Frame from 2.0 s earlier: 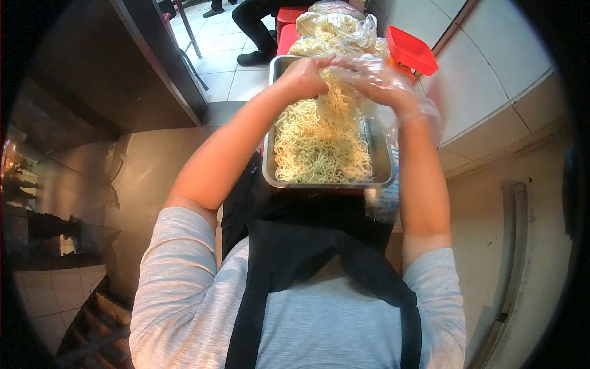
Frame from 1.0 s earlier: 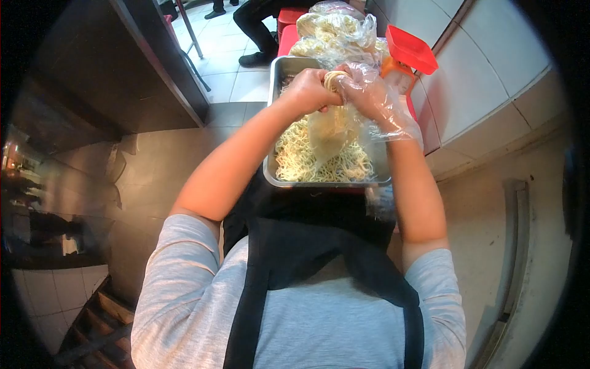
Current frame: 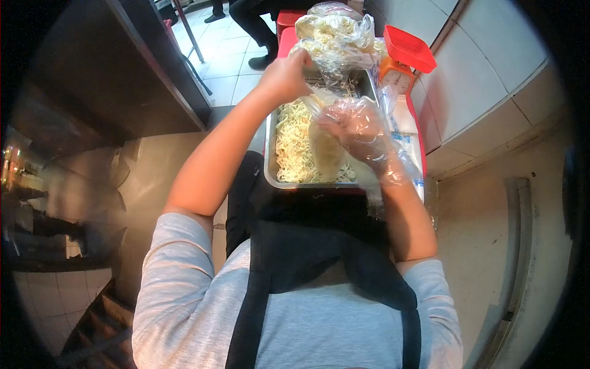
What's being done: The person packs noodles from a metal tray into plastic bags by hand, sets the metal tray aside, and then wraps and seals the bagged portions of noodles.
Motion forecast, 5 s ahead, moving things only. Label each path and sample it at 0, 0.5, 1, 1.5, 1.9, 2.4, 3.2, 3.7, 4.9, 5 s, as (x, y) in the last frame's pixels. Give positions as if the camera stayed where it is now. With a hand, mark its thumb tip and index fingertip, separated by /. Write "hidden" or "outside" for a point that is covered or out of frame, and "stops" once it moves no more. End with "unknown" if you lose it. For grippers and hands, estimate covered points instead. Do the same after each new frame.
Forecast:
clear plastic portion bag: (327, 138) (321, 127) (321, 128) (336, 94) (341, 106) (374, 32) (411, 42) (410, 42) outside (369, 3)
left hand: (305, 87)/(304, 73) (290, 81)/(302, 73) (318, 126)/(321, 110) (315, 55)/(308, 47) (331, 66)/(327, 60) outside (402, 12)/(392, 10) outside outside (349, 2)/(345, 4)
right hand: (324, 124)/(328, 118) (365, 140)/(371, 124) (353, 127)/(352, 114) (394, 93)/(400, 88) (424, 86)/(427, 62) (366, 160)/(368, 151) (359, 166)/(361, 154) (361, 164)/(365, 153) (359, 163)/(360, 152) (357, 164)/(360, 151)

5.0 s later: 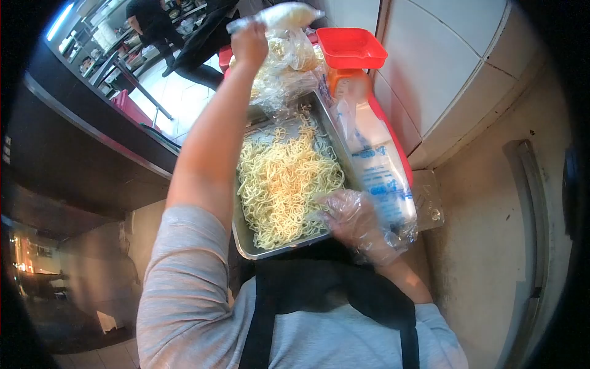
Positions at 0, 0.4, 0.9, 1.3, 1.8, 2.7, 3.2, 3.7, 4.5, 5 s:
clear plastic portion bag: (284, 17) (285, 57) (282, 56) (282, 56) (282, 56) hidden hidden hidden hidden hidden
clear plastic portion bag: hidden hidden (351, 124) (357, 114) (293, 175) (301, 231) (279, 212) (281, 176) (257, 193) (252, 217)
left hand: (262, 26)/(261, 30) (270, 73)/(268, 72) (272, 67)/(269, 53) (290, 130)/(314, 133) (295, 184)/(291, 179) (296, 221)/(297, 213) (266, 199)/(263, 192) (230, 197)/(233, 193) (217, 212)/(220, 205) (241, 183)/(247, 188)
right hand: (322, 214)/(322, 200) (323, 215)/(321, 200) (352, 113)/(355, 113) (402, 127)/(387, 108) (296, 214)/(307, 185) (318, 216)/(324, 205) (291, 223)/(301, 208) (362, 173)/(366, 169) (336, 169)/(342, 149) (263, 227)/(267, 179)

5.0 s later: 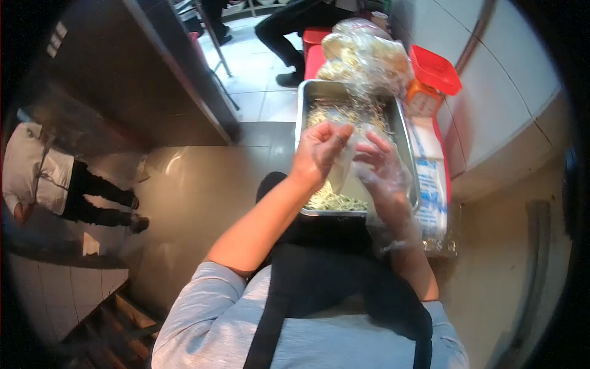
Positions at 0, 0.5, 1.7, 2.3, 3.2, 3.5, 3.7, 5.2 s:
clear plastic portion bag: (344, 161) (350, 151) (362, 88) (330, 123) (338, 93) (357, 88) (372, 98) (366, 137)
loose yellow noodles: (332, 194) (332, 194) (332, 194) (332, 194) (375, 101) (381, 122) (360, 167) (365, 172)
left hand: (349, 127)/(346, 136) (356, 137)/(346, 140) (352, 102)/(357, 98) (308, 130)/(308, 106) (318, 92)/(325, 84) (343, 96)/(352, 82) (355, 116)/(380, 104) (357, 134)/(371, 118)
right hand: (357, 171)/(368, 135) (385, 147)/(393, 146) (370, 114)/(361, 94) (314, 139)/(313, 119) (410, 81)/(406, 71) (404, 106)/(397, 96) (377, 143)/(370, 137) (360, 130)/(361, 116)

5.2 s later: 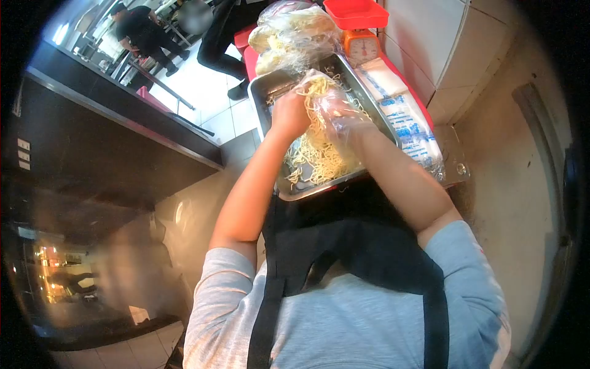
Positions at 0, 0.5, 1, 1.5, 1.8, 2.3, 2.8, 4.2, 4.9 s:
clear plastic portion bag: (315, 106) (308, 118) (299, 119) (292, 113) (289, 104) (288, 110) (283, 97) (344, 4) (344, 4)
left hand: (306, 107)/(311, 87) (295, 110)/(292, 86) (291, 112)/(287, 90) (278, 112)/(269, 104) (278, 93)/(268, 76) (265, 95)/(264, 88) (232, 73)/(243, 56) (272, 165)/(279, 155) (293, 171)/(297, 142)
right hand: (305, 103)/(301, 90) (300, 105)/(290, 94) (300, 102)/(293, 82) (310, 55)/(299, 45) (314, 81)/(309, 70) (281, 63)/(275, 51) (282, 79)/(286, 64) outside (356, 122)/(354, 105)

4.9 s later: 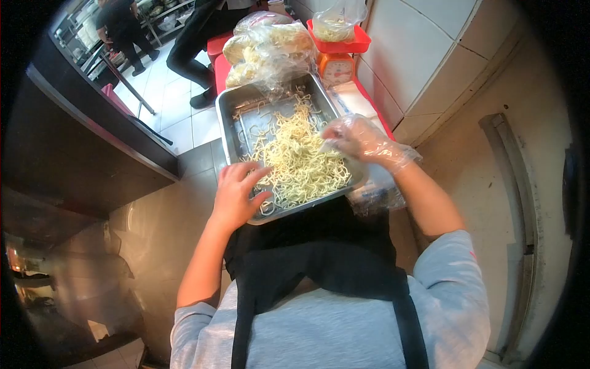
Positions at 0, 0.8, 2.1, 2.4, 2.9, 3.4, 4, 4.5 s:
clear plastic portion bag: (336, 25) (299, 5) (285, 43) (285, 43) (285, 43) (285, 43) (285, 43) hidden
loose yellow noodles: (300, 161) (300, 161) (294, 168) (285, 175) (290, 181) (287, 177) (272, 181) (261, 170)
left hand: (262, 195)/(268, 166) (244, 196)/(230, 163) (238, 173)/(218, 146) (237, 173)/(222, 147) (236, 175)/(223, 145) (237, 176)/(223, 145) (237, 171)/(223, 143) (344, 102)/(345, 89)
right hand: (330, 148)/(328, 131) outside (281, 132)/(282, 114) (262, 126)/(260, 125) (254, 163)/(245, 159) (286, 111)/(282, 97) (283, 183)/(276, 169) (329, 178)/(331, 171)

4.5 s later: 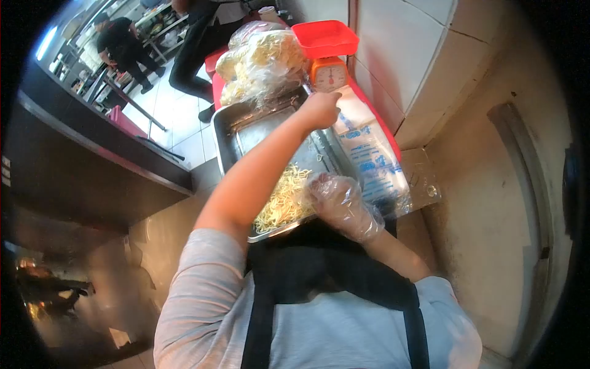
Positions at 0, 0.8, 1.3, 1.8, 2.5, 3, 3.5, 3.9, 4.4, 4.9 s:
clear plastic portion bag: hidden (355, 117) (344, 116) (361, 109) (362, 116) (364, 114) (366, 115) (372, 107) (361, 117) (363, 116)
left hand: (335, 111)/(336, 96) (352, 120)/(346, 103) (343, 124)/(336, 120) (360, 124)/(356, 115) (354, 119)/(350, 112) (355, 116)/(350, 114) (353, 113)/(352, 109) (356, 114)/(351, 91) (359, 109)/(350, 109) (364, 138)/(361, 141)
right hand: (316, 196)/(319, 189) (315, 199)/(321, 199) (314, 200)/(322, 198) (310, 207)/(309, 197) (319, 207)/(318, 197) (340, 169)/(338, 154) (371, 118)/(366, 119) (382, 124)/(373, 124) (392, 128)/(377, 127) (357, 99)/(349, 105)

